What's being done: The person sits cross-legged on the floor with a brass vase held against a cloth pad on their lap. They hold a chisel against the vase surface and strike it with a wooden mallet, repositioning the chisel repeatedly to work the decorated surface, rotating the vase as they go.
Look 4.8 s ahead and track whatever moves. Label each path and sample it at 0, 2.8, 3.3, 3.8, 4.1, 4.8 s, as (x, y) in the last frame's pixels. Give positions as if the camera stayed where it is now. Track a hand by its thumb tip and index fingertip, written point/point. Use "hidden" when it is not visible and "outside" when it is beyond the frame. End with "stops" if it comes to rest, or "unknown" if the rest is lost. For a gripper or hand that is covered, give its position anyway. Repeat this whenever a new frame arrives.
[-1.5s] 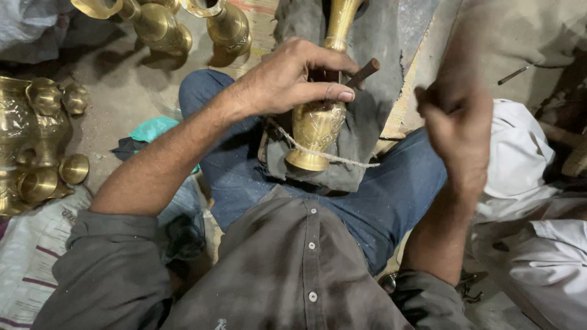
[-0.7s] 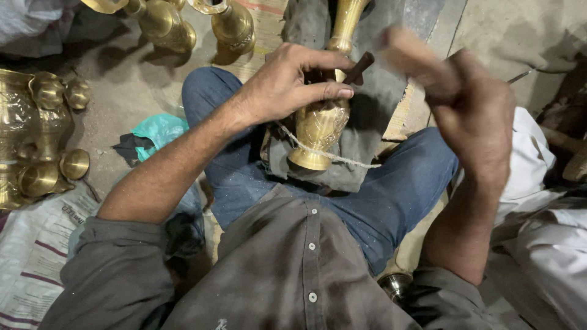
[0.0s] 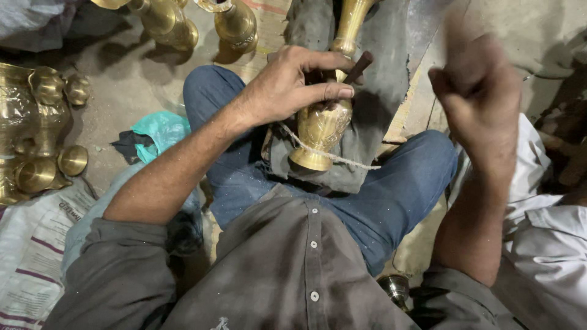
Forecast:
dark metal chisel: (352, 75) (322, 73) (323, 73) (330, 72) (332, 72) (336, 74)
wooden mallet stick: (463, 57) (383, 8) (410, 19) (434, 29) (403, 40) (400, 47)
left hand: (346, 92)/(351, 62) (338, 89)/(323, 82) (335, 87)/(325, 76) (338, 86)/(329, 74) (342, 88)/(336, 72) (341, 92)/(339, 69)
right hand: (429, 88)/(452, 75) (419, 31)/(430, 16) unknown

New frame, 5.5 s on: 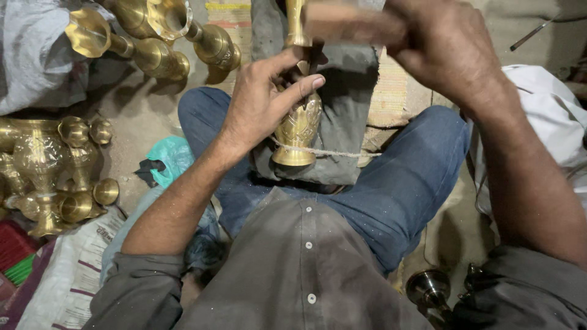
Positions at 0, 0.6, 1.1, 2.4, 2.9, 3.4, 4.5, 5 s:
dark metal chisel: (310, 66) (303, 75) (314, 79) (314, 94) (315, 95) (314, 88) (306, 99) (270, 69)
wooden mallet stick: (376, 26) (375, 45) (403, 25) (384, 67) (385, 66) (389, 55) (389, 60) (412, 94)
left hand: (320, 84)/(312, 63) (324, 95)/(322, 73) (315, 98)/(314, 68) (315, 109)/(316, 85) (318, 111)/(313, 92) (315, 110)/(312, 82) (309, 115)/(302, 86) (287, 81)/(285, 58)
right hand: (392, 43)/(394, 18) (392, 52)/(407, 29) (395, 41)/(413, 19) (399, 65)/(405, 49) (403, 70)/(412, 52) (392, 69)/(413, 49) (399, 75)/(413, 58) (390, 114)/(411, 102)

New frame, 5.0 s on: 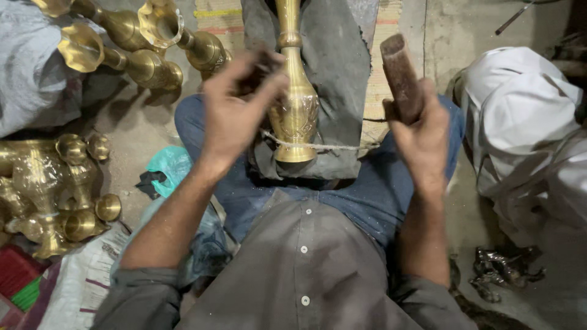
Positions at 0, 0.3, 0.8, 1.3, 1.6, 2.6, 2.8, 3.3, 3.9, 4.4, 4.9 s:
dark metal chisel: (264, 70) (326, 89) (325, 78) (329, 77) (329, 78) (332, 87) (333, 89) (333, 93) (335, 98) (333, 104) (333, 106)
wooden mallet stick: (405, 84) (389, 92) (389, 72) (417, 59) (386, 75) (420, 77) (427, 78) (389, 99) (409, 91) (390, 111) (405, 106)
left hand: (283, 80)/(278, 58) (327, 110)/(328, 75) (329, 97)/(327, 62) (329, 96)/(328, 66) (330, 95)/(329, 66) (331, 105)/(332, 75) (332, 107)/(335, 77) (333, 110)/(337, 82) (332, 114)/(338, 86) (329, 122)/(338, 94) (327, 123)/(337, 94)
right hand: (385, 105)/(405, 92) (376, 111)/(397, 106) (394, 90)/(406, 72) (391, 84)/(418, 75) (384, 88)/(403, 73) (390, 105)/(405, 99) (391, 105)/(405, 98) (396, 112)/(408, 101) (390, 120)/(404, 108) (399, 122)/(404, 115) (397, 115)/(419, 103)

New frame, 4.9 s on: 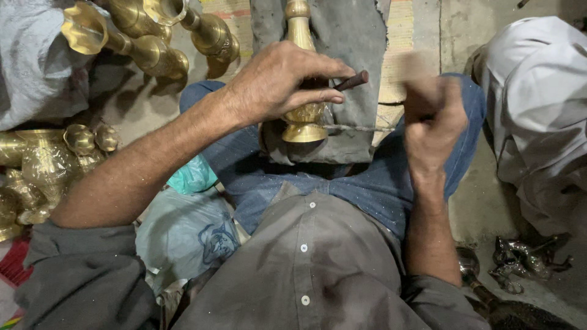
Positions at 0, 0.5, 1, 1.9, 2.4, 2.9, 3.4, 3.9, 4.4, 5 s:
dark metal chisel: (345, 85) (342, 91) (341, 96) (322, 77) (317, 81) (322, 84) (329, 83) (329, 88) (321, 101) (267, 81)
wooden mallet stick: (422, 84) (460, 89) (423, 98) (403, 56) (427, 48) (405, 65) (431, 57) (448, 43) (403, 86) (415, 63)
left hand: (339, 103)/(349, 72) (334, 108)/(348, 82) (333, 114)/(349, 87) (319, 90)/(321, 63) (309, 97)/(317, 72) (318, 98)/(321, 69) (322, 101)/(331, 74) (322, 108)/(333, 77) (318, 114)/(326, 87) (287, 82)/(283, 57)
right hand: (413, 95)/(437, 80) (413, 96)/(424, 97) (408, 97)/(420, 89) (417, 60)/(437, 51) (427, 65)/(449, 59) (434, 69)/(443, 56) (421, 72)/(441, 54) (428, 79)/(440, 70) (430, 65)/(427, 61) (418, 71)/(433, 60)

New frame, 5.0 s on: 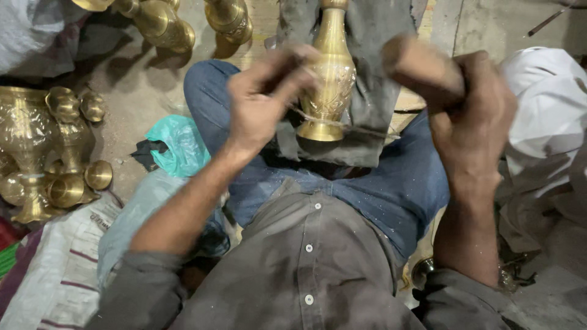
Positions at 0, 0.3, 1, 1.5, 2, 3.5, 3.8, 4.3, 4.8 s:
dark metal chisel: (286, 72) (308, 80) (300, 95) (302, 93) (296, 107) (280, 134) (275, 117) (265, 82) (253, 41)
wooden mallet stick: (434, 75) (386, 73) (378, 42) (384, 38) (385, 59) (402, 87) (392, 94) (388, 95) (365, 54)
left hand: (307, 76)/(307, 49) (325, 90)/(316, 66) (323, 100)/(310, 91) (327, 100)/(315, 87) (322, 101)/(309, 84) (311, 121)/(301, 105) (311, 126)/(311, 120) (320, 123)/(310, 109) (273, 38)/(261, 26)
right hand: (435, 84)/(453, 75) (403, 92)/(416, 76) (448, 36)/(450, 30) (439, 43)/(444, 35) (441, 53)/(449, 48) (434, 74)/(451, 78) (434, 74)/(454, 82) (431, 79)/(441, 74) (343, 92)/(361, 55)

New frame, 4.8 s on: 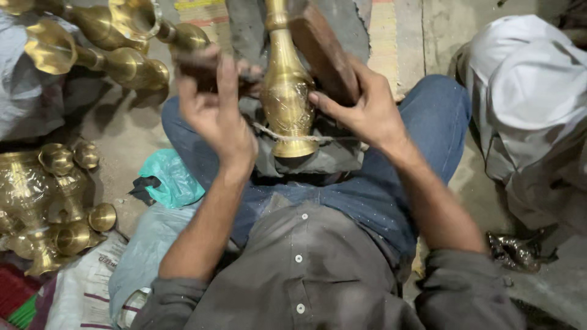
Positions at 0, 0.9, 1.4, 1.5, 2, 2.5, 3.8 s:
dark metal chisel: (213, 70) (252, 37) (310, 86) (312, 85) (321, 89) (327, 85) (322, 95)
wooden mallet stick: (328, 59) (332, 85) (380, 62) (379, 65) (400, 75) (410, 75) (422, 75)
left hand: (231, 63)/(218, 55) (261, 32)/(256, 17) (310, 109)/(313, 78) (310, 106)/(314, 74) (320, 107)/(321, 78) (323, 104)/(324, 73) (317, 113)/(322, 86)
right hand: (313, 100)/(327, 59) (316, 115)/(336, 84) (380, 100)/(394, 63) (388, 99)/(398, 61) (407, 84)/(420, 72) (420, 88)/(424, 73) (421, 101)/(418, 84)

